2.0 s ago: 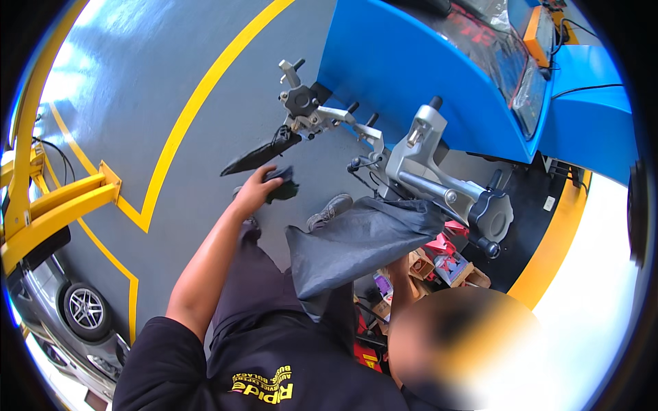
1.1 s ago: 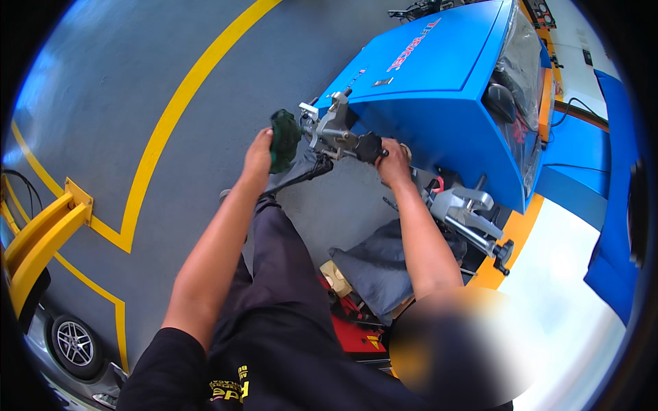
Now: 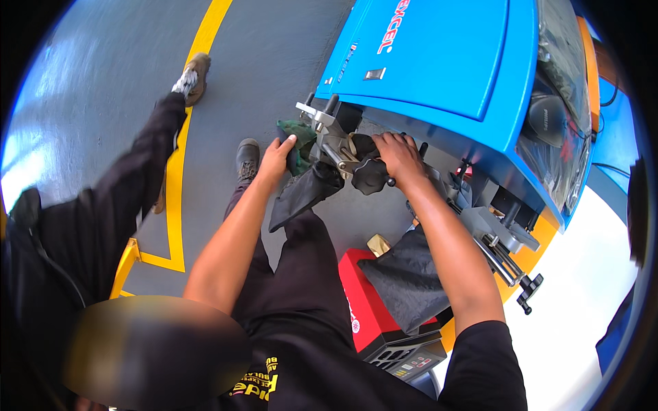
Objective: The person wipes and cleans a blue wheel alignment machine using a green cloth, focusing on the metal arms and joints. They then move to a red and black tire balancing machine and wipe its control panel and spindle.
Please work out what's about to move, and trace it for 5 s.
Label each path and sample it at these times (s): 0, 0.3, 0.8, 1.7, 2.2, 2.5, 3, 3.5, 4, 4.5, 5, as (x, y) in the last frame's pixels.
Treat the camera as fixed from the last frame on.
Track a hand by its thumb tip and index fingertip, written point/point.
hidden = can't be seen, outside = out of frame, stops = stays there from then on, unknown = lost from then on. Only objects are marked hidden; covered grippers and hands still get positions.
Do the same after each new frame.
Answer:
green cloth: (298, 144) (311, 139) (319, 152) (326, 130) (318, 130) (329, 133) (309, 128) (322, 129) (322, 112) (328, 111) (309, 122)
black and tan rag: (364, 145) (355, 140) (347, 137) (347, 130) (343, 127) (351, 115) (350, 138) (339, 143) (369, 130) (431, 174) (391, 144)
left hand: (292, 135)/(296, 141) (302, 137)/(315, 147) (316, 137)/(320, 136) (330, 139)/(328, 118) (329, 137)/(310, 125) (331, 139)/(327, 124) (302, 107)/(315, 116) (320, 109)/(327, 123) (319, 118)/(312, 113) (336, 116)/(317, 112) (316, 116)/(299, 110)
right hand: (374, 152)/(376, 138) (361, 148)/(367, 141) (345, 141)/(358, 137) (363, 137)/(356, 132) (352, 135)/(351, 132) (352, 130)/(353, 120) (351, 125)/(347, 128) (345, 119)/(346, 126) (382, 133)/(384, 123) (445, 173)/(452, 170) (391, 157)/(398, 145)

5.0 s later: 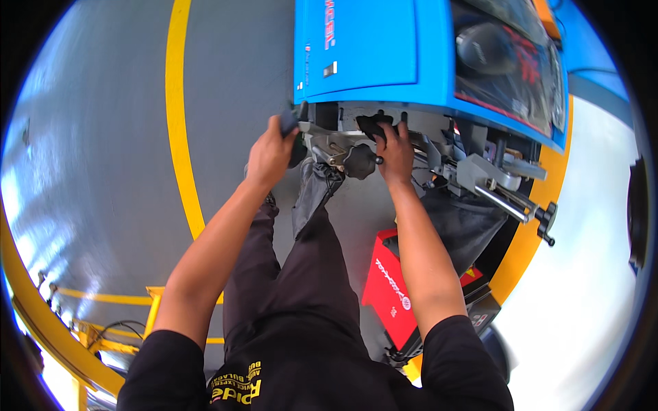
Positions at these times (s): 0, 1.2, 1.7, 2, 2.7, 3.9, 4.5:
green cloth: (292, 134) (291, 121) (291, 121) (274, 122) (272, 128) (266, 121) (272, 124)
black and tan rag: (374, 125) (347, 117) (355, 121) (369, 130) (364, 128) (379, 126) (342, 128)
left hand: (296, 127)/(280, 126) (299, 123)/(272, 121) (299, 122)/(272, 119) (282, 118)/(258, 110) (288, 112)/(261, 103) (286, 105)/(257, 94) (292, 107)/(264, 96)
right hand: (379, 138)/(381, 124) (342, 127)/(340, 128) (358, 126)/(357, 124) (377, 145)/(379, 145) (361, 131)/(358, 133) (372, 133)/(382, 132) (343, 136)/(340, 131)

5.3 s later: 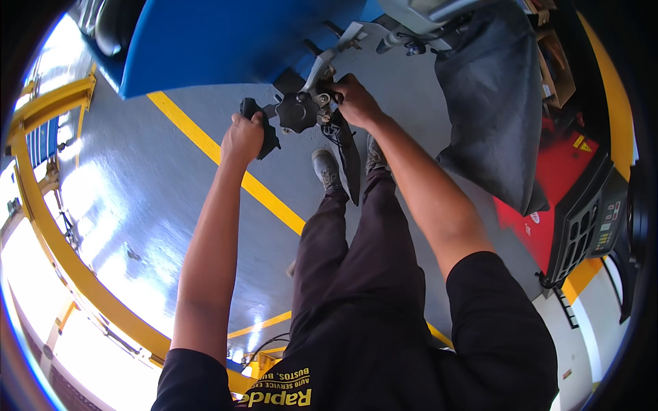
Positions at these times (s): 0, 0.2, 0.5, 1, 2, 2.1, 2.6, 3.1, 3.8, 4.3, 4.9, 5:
green cloth: (260, 127) (262, 124) (263, 144) (335, 128) (316, 164) (323, 152) (326, 114) (284, 106) (288, 129) (239, 99) (244, 103) (243, 105)
black and tan rag: (333, 90) (337, 86) (346, 88) (358, 128) (363, 113) (358, 112) (373, 96) (367, 98) (292, 97) (270, 87) (282, 96) (279, 103)
left hand: (256, 111)/(241, 123) (259, 109)/(244, 121) (260, 148)/(251, 149) (334, 131)/(320, 119) (317, 170)/(316, 164) (317, 152)/(315, 149) (333, 123)/(332, 110) (283, 121)/(277, 104) (275, 137)/(273, 124) (242, 108)/(242, 91) (249, 113)/(244, 97) (248, 115)/(242, 98)
right hand: (335, 97)/(323, 87) (340, 96)/(326, 85) (349, 95)/(344, 85) (338, 114)/(335, 105) (357, 104)/(354, 99) (352, 108)/(349, 101) (356, 107)/(349, 97) (359, 88)/(353, 80) (286, 107)/(289, 86) (271, 97)/(278, 70) (285, 106)/(272, 86) (282, 110)/(272, 93)

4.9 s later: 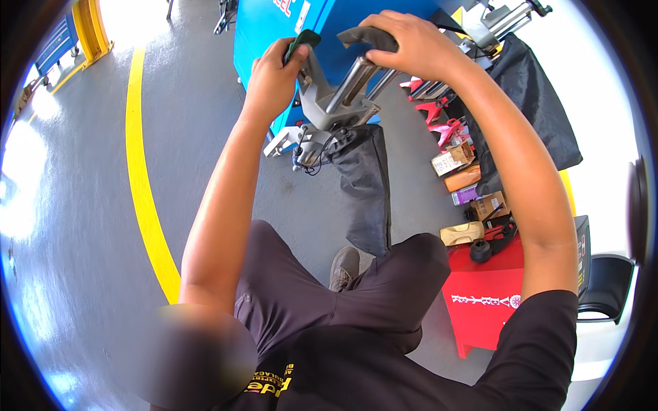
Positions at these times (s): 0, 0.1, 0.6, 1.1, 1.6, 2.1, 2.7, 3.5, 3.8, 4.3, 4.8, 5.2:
green cloth: (302, 43) (301, 43) (281, 58) (291, 142) (294, 152) (274, 144) (273, 150) (292, 150) (323, 183) (297, 177) (289, 164) (274, 187)
black and tan rag: (368, 39) (367, 38) (360, 26) (435, 63) (363, 122) (357, 122) (366, 126) (372, 118) (373, 118) (376, 118) (386, 150) (385, 171)
left hand: (307, 47)/(297, 47) (307, 46)/(297, 46) (282, 48)/(286, 47) (282, 129)/(291, 128) (287, 141)/(287, 133) (274, 143)/(270, 127) (267, 150)/(263, 134) (293, 160)/(287, 141) (301, 191)/(304, 177) (291, 175)/(291, 160) (283, 171)/(289, 164) (263, 183)/(264, 178)
right hand: (366, 47)/(365, 27) (368, 43)/(370, 24) (360, 29)/(377, 26) (448, 56)/(431, 47) (362, 127)/(357, 114) (355, 132)/(356, 118) (359, 132)/(358, 118) (358, 130)/(358, 117) (360, 131)/(361, 117) (378, 122)/(384, 110) (373, 150)/(374, 141) (365, 176)/(362, 166)

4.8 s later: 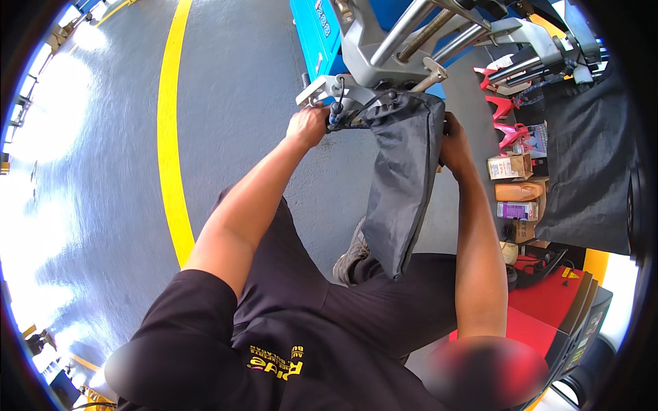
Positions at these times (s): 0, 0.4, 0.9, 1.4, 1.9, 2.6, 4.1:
green cloth: (329, 119) (307, 141) (306, 116) (306, 125) (262, 126) outside outside
black and tan rag: (445, 134) (437, 158) (427, 185) (425, 141) (437, 96) (465, 44) (525, 10)
left hand: (320, 125)/(329, 119) (295, 135)/(298, 128) (305, 120)/(309, 114) (300, 133)/(312, 119) (241, 103)/(257, 102) (462, 11)/outside outside
right hand: (429, 129)/(433, 119) (412, 156)/(413, 144) (405, 168)/(403, 154) (423, 131)/(425, 120) (455, 89)/(454, 85) (471, 47)/(485, 57) (519, 38)/(530, 19)

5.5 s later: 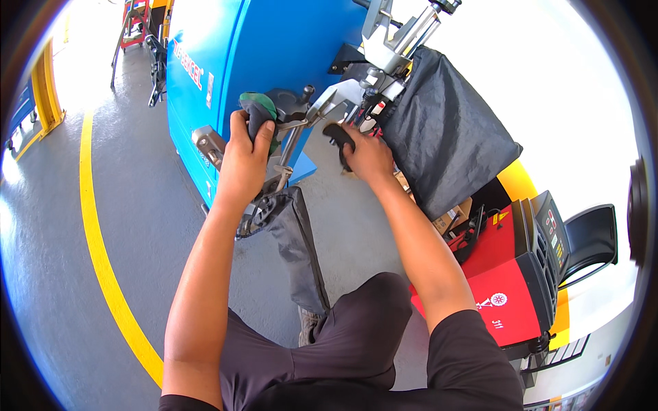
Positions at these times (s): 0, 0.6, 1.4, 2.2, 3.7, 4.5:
green cloth: (259, 113) (256, 111) (257, 114) (254, 116) outside outside
black and tan rag: (340, 144) (331, 122) (366, 48) (364, 50) (313, 189) (317, 188)
left hand: (267, 119)/(252, 118) (266, 119)/(253, 117) (265, 122)/(251, 120) (261, 123)/(249, 120) (302, 1)/outside outside
right hand: (347, 141)/(341, 117) (338, 118)/(335, 104) (372, 38)/(383, 34) (369, 47)/(368, 42) (316, 174)/(317, 177) (320, 173)/(322, 175)

